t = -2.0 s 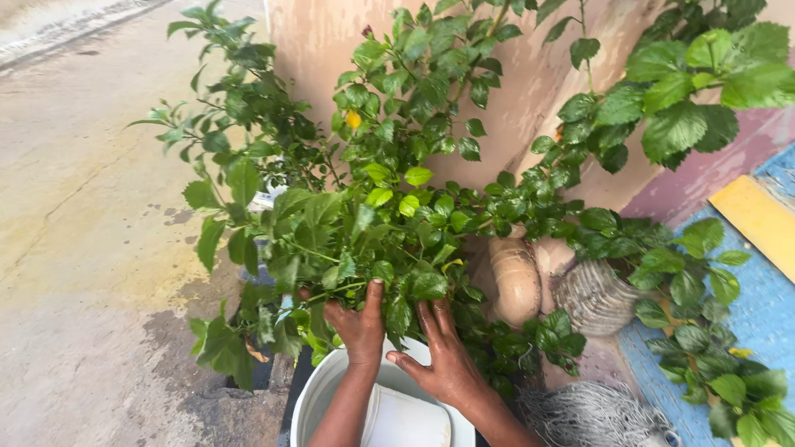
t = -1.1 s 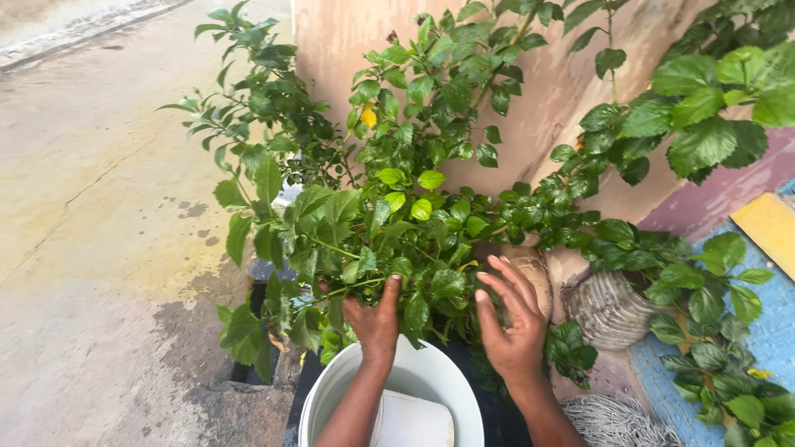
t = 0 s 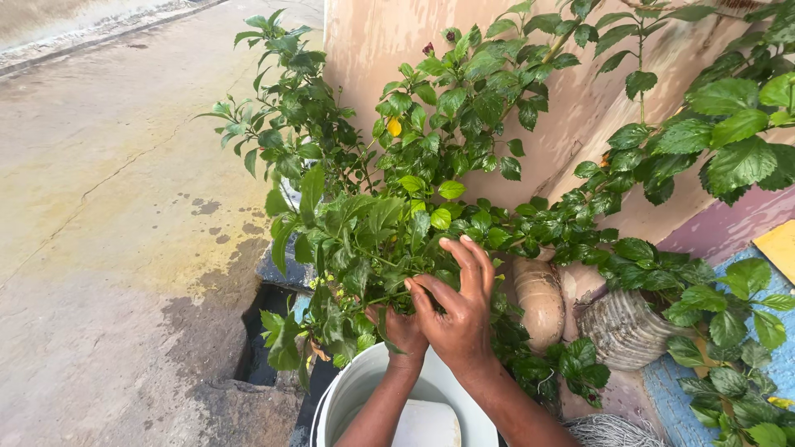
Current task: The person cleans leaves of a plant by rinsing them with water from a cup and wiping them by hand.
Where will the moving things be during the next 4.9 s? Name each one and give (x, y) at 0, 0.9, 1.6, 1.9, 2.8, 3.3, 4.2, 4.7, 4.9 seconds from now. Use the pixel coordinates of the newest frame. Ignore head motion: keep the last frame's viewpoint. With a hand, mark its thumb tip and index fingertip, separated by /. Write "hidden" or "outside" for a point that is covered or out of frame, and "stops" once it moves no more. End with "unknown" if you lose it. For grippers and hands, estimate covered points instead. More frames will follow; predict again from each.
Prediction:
long leafy hibiscus branch: (354, 248) (363, 251) (374, 247) (374, 247) (371, 259) (387, 260) (698, 318) (671, 299) (640, 288)
left hand: (428, 289)/(409, 285) (435, 294)/(406, 282) (444, 298)/(388, 269) (440, 298)/(400, 274) (434, 308)/(433, 296) (450, 303)/(397, 268) (410, 280)/(346, 249) (317, 267)/(286, 268) (332, 256)/(312, 249)
right hand: (413, 287)/(418, 278) (449, 280)/(443, 278) (475, 273)/(464, 266) (492, 275)/(472, 257) (516, 324)/(526, 270) (465, 327)/(469, 300) (559, 265)/(564, 244) (571, 316)/(571, 272) (470, 264)/(479, 241)

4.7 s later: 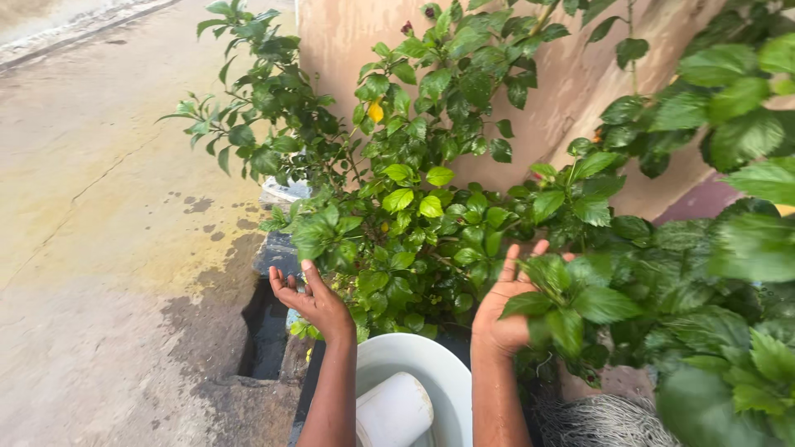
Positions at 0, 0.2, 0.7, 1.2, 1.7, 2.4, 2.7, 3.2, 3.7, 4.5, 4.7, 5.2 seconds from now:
long leafy hibiscus branch: (671, 286) (640, 277) (607, 288) stops
small leafy hibiscus sprig: (328, 232) (328, 232) (344, 241) (355, 242) (328, 235) (328, 235) (328, 235) (325, 242) (320, 244) (325, 239) stops
left hand: (306, 266)/(275, 269) (322, 254)/(302, 247) (351, 270)/(350, 273) (361, 268)/(358, 267) (411, 281)/(359, 260) (415, 283)/(376, 261) (401, 275)/(368, 261) (333, 268)/(333, 269) (330, 269)/(329, 268) (414, 316)/(373, 290) (411, 297)/(359, 276) (391, 285)/(378, 272)
right hand: (568, 305)/(568, 259) (463, 256)/(472, 231) (377, 266)/(378, 245) (390, 265)/(389, 256) (469, 249)/(498, 230) (484, 263)/(490, 251) (475, 263)/(483, 249) (375, 312)/(371, 281) (437, 274)/(441, 264) (449, 259)/(449, 246) stops

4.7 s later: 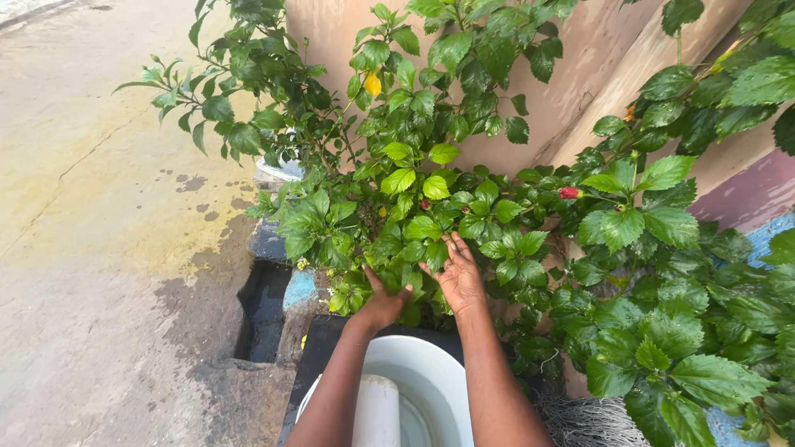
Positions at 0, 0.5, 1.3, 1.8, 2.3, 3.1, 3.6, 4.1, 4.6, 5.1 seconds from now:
left hand: (413, 286)/(358, 263) (392, 273)/(377, 258) (393, 281)/(365, 250) (410, 278)/(384, 253) (399, 265)/(391, 262) (400, 289)/(394, 265) (400, 290)/(393, 265) (400, 296)/(393, 264) (399, 298)/(392, 264) (387, 268)/(384, 269)
right hand: (452, 247)/(453, 231) (455, 250)/(456, 234) (453, 252)/(451, 237) (423, 286)/(417, 248) (420, 352)/(408, 354) (424, 260)/(419, 256) (413, 282)/(415, 273) (414, 290)/(413, 270) (413, 279)/(413, 273) (406, 380)/(394, 389)

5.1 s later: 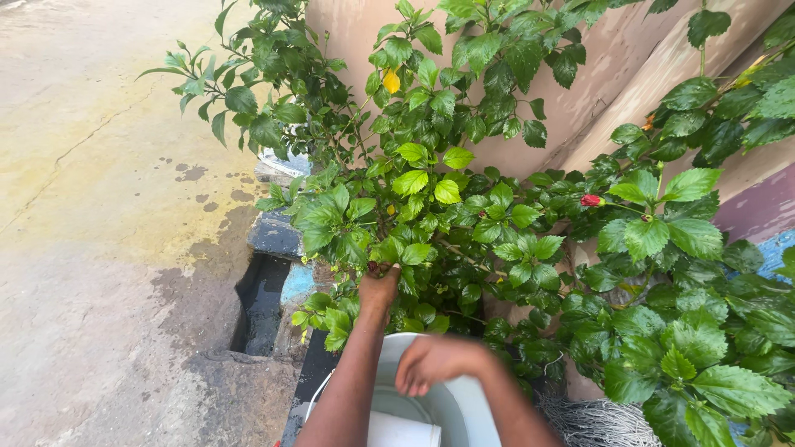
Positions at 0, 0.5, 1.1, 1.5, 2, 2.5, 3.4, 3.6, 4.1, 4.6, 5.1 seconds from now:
left hand: (398, 265)/(394, 265) (403, 266)/(395, 274) (409, 267)/(394, 266) (397, 258)/(390, 262) (397, 268)/(394, 257) (403, 269)/(392, 266) (377, 246)/(374, 259) (392, 263)/(377, 260) (403, 274)/(393, 258) (391, 267)/(378, 254) (420, 254)/(398, 225)
right hand: (415, 378)/(403, 386) (461, 251)/(468, 260) (416, 260)/(413, 263) (423, 264)/(419, 252) (426, 265)/(422, 250) (418, 259)/(421, 248) (441, 255)/(441, 248) (443, 256)/(445, 244) (447, 259)/(451, 235) (462, 263)/(470, 255) (482, 247)/(506, 232)

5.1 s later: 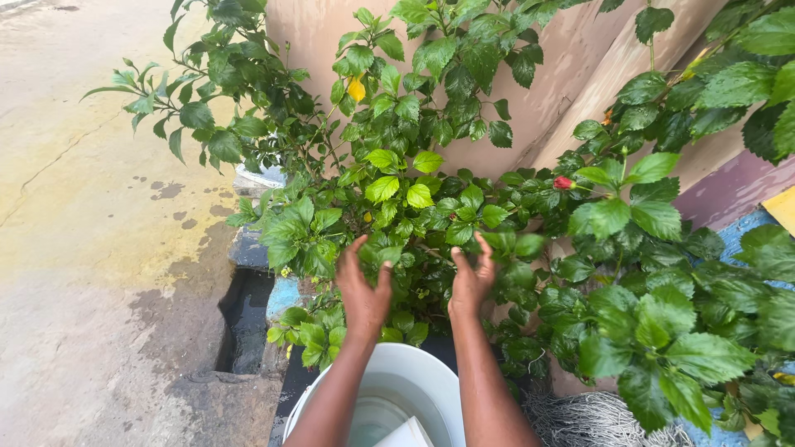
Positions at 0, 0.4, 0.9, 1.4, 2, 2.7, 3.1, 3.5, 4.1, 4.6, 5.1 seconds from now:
small leafy hibiscus sprig: (302, 235) (302, 235) (302, 235) (302, 235) (296, 240) (345, 220) (351, 222) (369, 233) (367, 238) stops
left hand: (389, 262)/(365, 235) (408, 268)/(382, 239) (414, 274)/(392, 245) (413, 271)/(392, 243) (331, 246)/(277, 254) (335, 251)/(333, 243) (340, 255)/(340, 252) (363, 267)/(355, 265) (315, 249)/(299, 238) (341, 250)/(335, 240) (327, 245)/(331, 237)
right hand: (453, 251)/(476, 234) (443, 241)/(460, 213) (467, 239)/(461, 252) (464, 239)/(456, 244) (420, 242)/(402, 236) (388, 274)/(384, 270) (399, 266)/(394, 262) (397, 249)/(398, 226) (393, 256)/(394, 241) stops

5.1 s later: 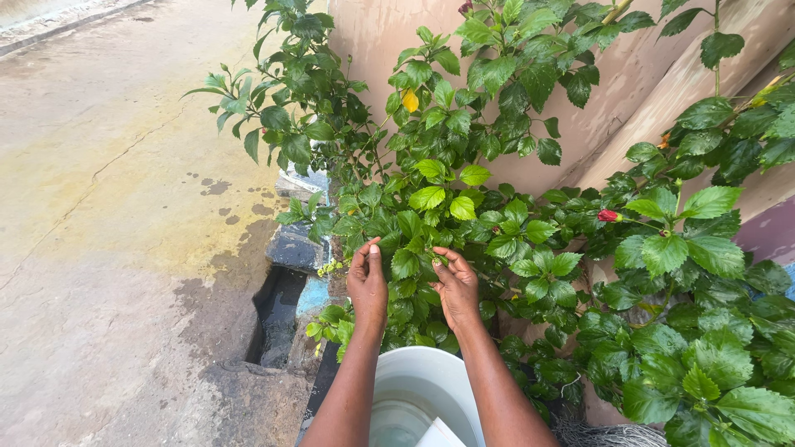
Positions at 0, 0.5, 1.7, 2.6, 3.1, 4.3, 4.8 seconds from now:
small leafy hibiscus sprig: (410, 245) (411, 243) (404, 242) (394, 238) (388, 240) (380, 228) (399, 250)
left hand: (374, 246)/(378, 238) (396, 258)/(378, 240) (383, 278)/(367, 242) (411, 266)/(380, 247) (406, 263)/(388, 260) (395, 252)/(380, 265) (417, 292)/(400, 273)
right hand: (435, 264)/(435, 250) (435, 263)/(435, 249) (435, 262)/(436, 250) (424, 268)/(424, 255) (424, 267)/(423, 253) (448, 271)/(447, 263) (441, 257)/(444, 246)

